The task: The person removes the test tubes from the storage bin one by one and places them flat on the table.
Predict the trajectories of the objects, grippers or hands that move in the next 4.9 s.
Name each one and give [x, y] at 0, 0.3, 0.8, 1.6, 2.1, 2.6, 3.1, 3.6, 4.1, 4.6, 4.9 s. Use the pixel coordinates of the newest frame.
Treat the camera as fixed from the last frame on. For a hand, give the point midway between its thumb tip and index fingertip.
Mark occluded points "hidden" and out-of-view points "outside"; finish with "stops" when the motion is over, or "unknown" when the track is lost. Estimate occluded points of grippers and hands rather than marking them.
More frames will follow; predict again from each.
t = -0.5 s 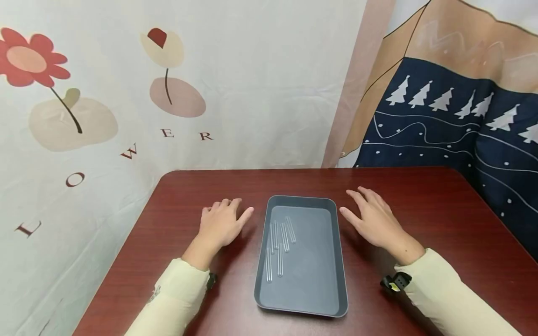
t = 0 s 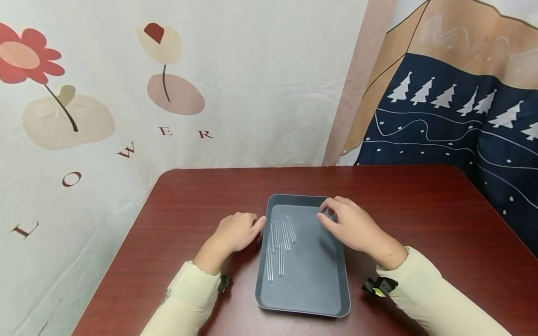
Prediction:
clear glass test tube: [291, 229] [291, 229] [291, 229] [290, 228] [290, 227] [292, 227] [293, 226] [294, 223] [294, 221] [300, 215] [308, 210]
right hand: [312, 216] [295, 223] [287, 225] [284, 229] [284, 230] [287, 231] [288, 229] [289, 226] [289, 224] [295, 220] [302, 216]

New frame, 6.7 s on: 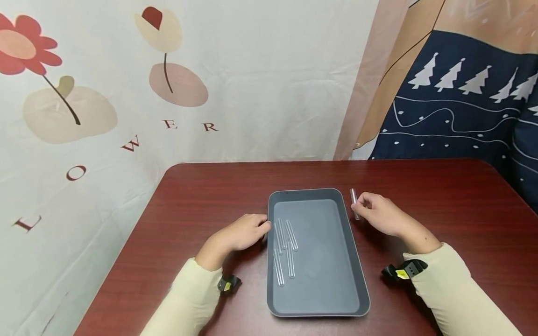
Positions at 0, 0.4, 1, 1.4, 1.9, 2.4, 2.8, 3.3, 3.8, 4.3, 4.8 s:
right hand: [348, 210] [350, 214] [353, 217] [354, 217] [352, 216] [352, 210] [347, 209] [338, 213] [329, 218] [307, 227] [287, 234]

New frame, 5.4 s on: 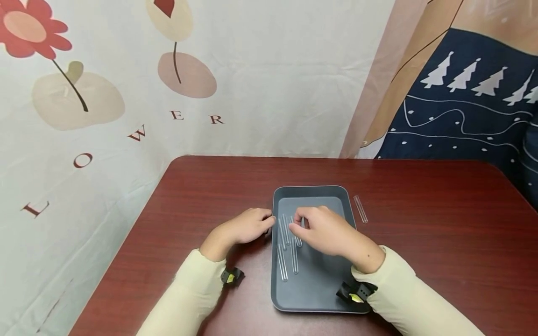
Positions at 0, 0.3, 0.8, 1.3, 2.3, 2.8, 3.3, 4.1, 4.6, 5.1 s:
clear glass test tube: [296, 231] [296, 231] [296, 231] [296, 231] [299, 231] [299, 230] [299, 227] [304, 218] [308, 213] [312, 209]
right hand: [285, 229] [285, 228] [288, 228] [293, 230] [293, 236] [295, 234] [297, 231] [302, 224] [306, 220] [309, 216]

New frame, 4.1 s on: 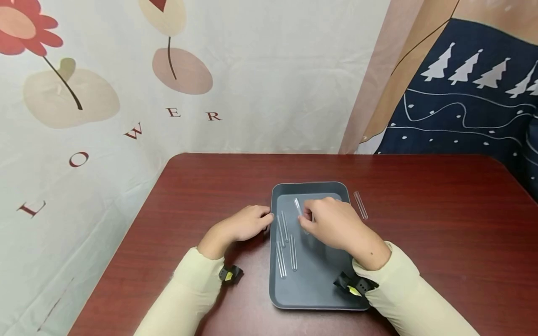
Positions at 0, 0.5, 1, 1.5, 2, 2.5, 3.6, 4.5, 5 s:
clear glass test tube: [302, 216] [306, 211] [310, 206] [318, 201] [320, 199] [323, 199] [347, 197] [361, 197] [367, 198]
right hand: [299, 222] [303, 218] [307, 213] [313, 207] [317, 206] [321, 205] [344, 203] [357, 202] [363, 203]

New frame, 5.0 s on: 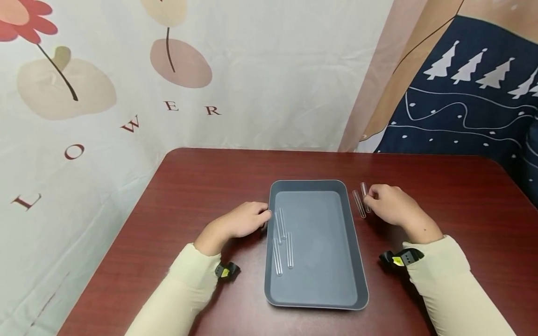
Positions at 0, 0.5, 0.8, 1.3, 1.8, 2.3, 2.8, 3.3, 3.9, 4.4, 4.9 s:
right hand: [362, 202] [362, 205] [361, 205] [361, 205] [362, 206] [361, 202] [356, 200] [346, 202] [332, 208] [308, 216] [288, 232]

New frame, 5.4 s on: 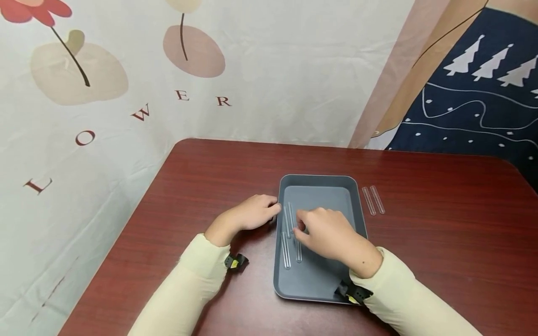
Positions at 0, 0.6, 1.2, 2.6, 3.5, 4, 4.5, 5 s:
clear glass test tube: [298, 245] [298, 245] [298, 244] [302, 243] [304, 243] [305, 242] [305, 238] [309, 227]
right hand: [292, 233] [292, 237] [294, 242] [296, 244] [299, 245] [300, 243] [301, 239] [307, 230]

